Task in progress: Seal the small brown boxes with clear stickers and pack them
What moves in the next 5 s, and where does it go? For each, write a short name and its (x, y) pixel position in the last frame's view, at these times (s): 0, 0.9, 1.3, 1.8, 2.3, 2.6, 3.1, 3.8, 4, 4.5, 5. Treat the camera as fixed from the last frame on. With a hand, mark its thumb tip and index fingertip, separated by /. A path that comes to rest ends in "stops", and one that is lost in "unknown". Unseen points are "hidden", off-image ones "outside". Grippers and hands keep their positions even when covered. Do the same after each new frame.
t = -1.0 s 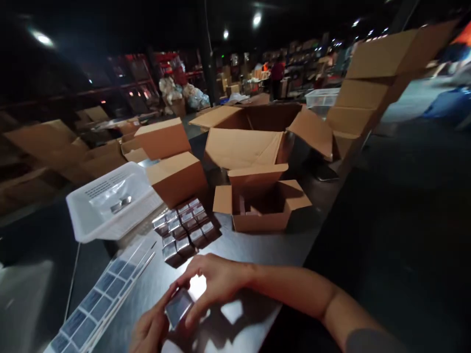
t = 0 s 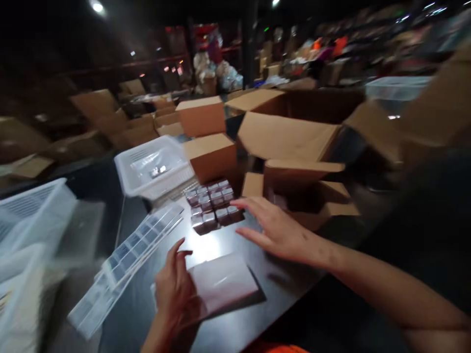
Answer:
small brown box: (205, 201) (205, 201) (205, 201) (202, 201) (198, 255) (209, 249) (217, 258) (216, 257) (216, 258) (183, 243) (184, 245)
white sticker backing sheet: (217, 284) (216, 287) (212, 276) (212, 282) (221, 306) (242, 313) (246, 317) (242, 317) (242, 318) (202, 272) (212, 257)
clear sticker: hidden (196, 275) (201, 271) (203, 261) (205, 248) (207, 240) (210, 253) (209, 255) (209, 255) (183, 241) (183, 240)
left hand: (182, 256)/(185, 244) (174, 250)/(180, 249) (178, 249)/(182, 248) (176, 247)/(179, 247) (197, 259)/(190, 235) (204, 263)/(199, 238) (210, 268)/(206, 243) (210, 269)/(207, 244) (211, 267)/(207, 243) (184, 252)/(173, 237) (187, 250)/(177, 242)
right hand: (237, 226)/(231, 203) (197, 276)/(192, 253) (201, 269)/(201, 262) (204, 207)/(189, 191) (204, 257)/(196, 267) (219, 230)/(226, 227) (212, 248)/(215, 223) (210, 247)/(216, 223) (210, 248)/(215, 224) (213, 271)/(203, 254) (202, 277)/(203, 283)

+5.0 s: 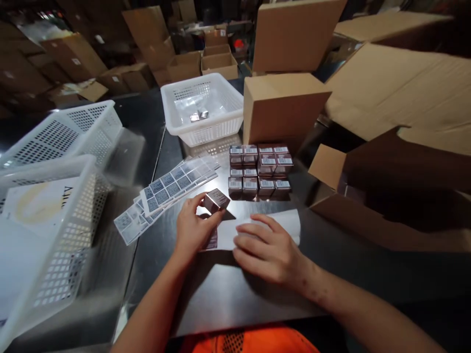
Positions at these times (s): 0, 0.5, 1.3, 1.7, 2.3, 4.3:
small brown box: (216, 202) (218, 204) (231, 220) (244, 231) (246, 232) (370, 182)
white sticker backing sheet: (250, 230) (255, 239) (273, 268) (277, 285) (279, 286) (276, 255)
clear sticker: hidden hidden (278, 226) (253, 234) (251, 233) hidden
left hand: (221, 209)/(211, 196) (228, 213)/(215, 200) (231, 233)/(226, 205) (245, 243)/(239, 216) (246, 241)/(241, 216) (227, 218)/(223, 195)
right hand: (240, 250)/(239, 255) (243, 244)/(235, 244) (288, 220)/(293, 211) (261, 228)/(270, 203) (257, 226)/(268, 203) (389, 186)/(369, 180)

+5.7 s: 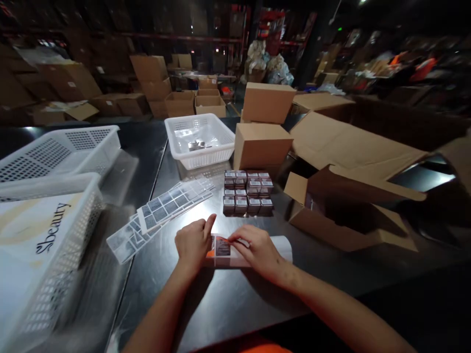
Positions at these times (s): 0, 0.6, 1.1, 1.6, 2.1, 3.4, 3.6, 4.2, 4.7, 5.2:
small brown box: (255, 186) (254, 187) (231, 221) (239, 236) (239, 235) (204, 208) (201, 206) (227, 224) (238, 241) (238, 241)
white sticker backing sheet: (249, 252) (246, 272) (249, 299) (260, 297) (261, 295) (244, 243) (246, 245) (238, 290) (245, 306) (246, 303)
clear sticker: (223, 247) (237, 239) (251, 231) (250, 230) (245, 230) (205, 205) (202, 204) hidden hidden hidden
clear sticker: hidden hidden hidden hidden hidden hidden hidden (262, 222) (248, 236) (248, 236)
left hand: (210, 217)/(205, 235) (213, 216)/(207, 232) (236, 235)/(225, 216) (237, 243)/(233, 223) (233, 242)/(235, 222) (208, 216)/(193, 202) (208, 214)/(191, 202) (235, 233)/(217, 212) (246, 248)/(228, 224) (246, 250)/(230, 226)
right hand: (229, 242)/(226, 245) (259, 190)/(254, 179) (243, 238)/(248, 228) (256, 224)/(262, 209) (249, 227)/(259, 211) (228, 252)/(224, 247) (230, 251)/(226, 253) (272, 226)/(275, 221) (253, 228)/(257, 210) (253, 228)/(257, 211)

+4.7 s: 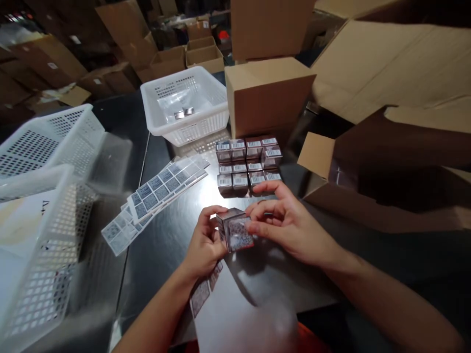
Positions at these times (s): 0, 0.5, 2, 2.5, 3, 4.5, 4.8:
small brown box: (235, 230) (236, 231) (258, 246) (396, 184) hidden hidden hidden
white sticker backing sheet: (239, 319) (241, 316) hidden hidden (273, 279) (224, 217) (225, 241)
right hand: (244, 225)/(254, 194) (245, 226)/(255, 196) (252, 284)/(245, 229) (377, 194)/(385, 186) (373, 204)/(371, 200) (187, 260)/(185, 256) (186, 286)/(184, 285)

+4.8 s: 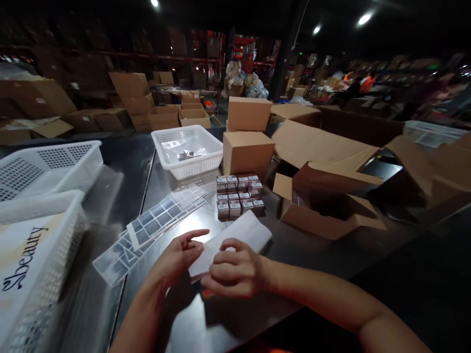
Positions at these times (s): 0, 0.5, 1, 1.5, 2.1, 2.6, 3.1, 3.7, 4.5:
small brown box: (255, 187) (254, 188) (210, 234) (223, 245) (224, 244) (198, 227) (196, 227) (207, 232) (217, 245)
white sticker backing sheet: (234, 243) (220, 309) (231, 303) (235, 311) (236, 311) (218, 280) (227, 246) (238, 243) (246, 295)
clear sticker: hidden hidden (237, 225) (228, 239) (226, 240) (200, 223) (196, 225) (206, 229) hidden
left hand: (208, 248)/(209, 234) (205, 242)/(209, 244) (212, 240)/(202, 223) (217, 250)/(215, 233) (217, 250)/(216, 233) (203, 234)/(190, 223) (200, 235)/(188, 227) (211, 238)/(197, 232) (224, 248)/(210, 229)
right hand: (212, 275)/(210, 275) (249, 191)/(264, 166) (234, 230)/(238, 216) (231, 236)/(234, 213) (230, 235)/(235, 216) (217, 266)/(222, 244) (204, 270)/(197, 266) (203, 271)/(198, 272) (236, 227)/(235, 212)

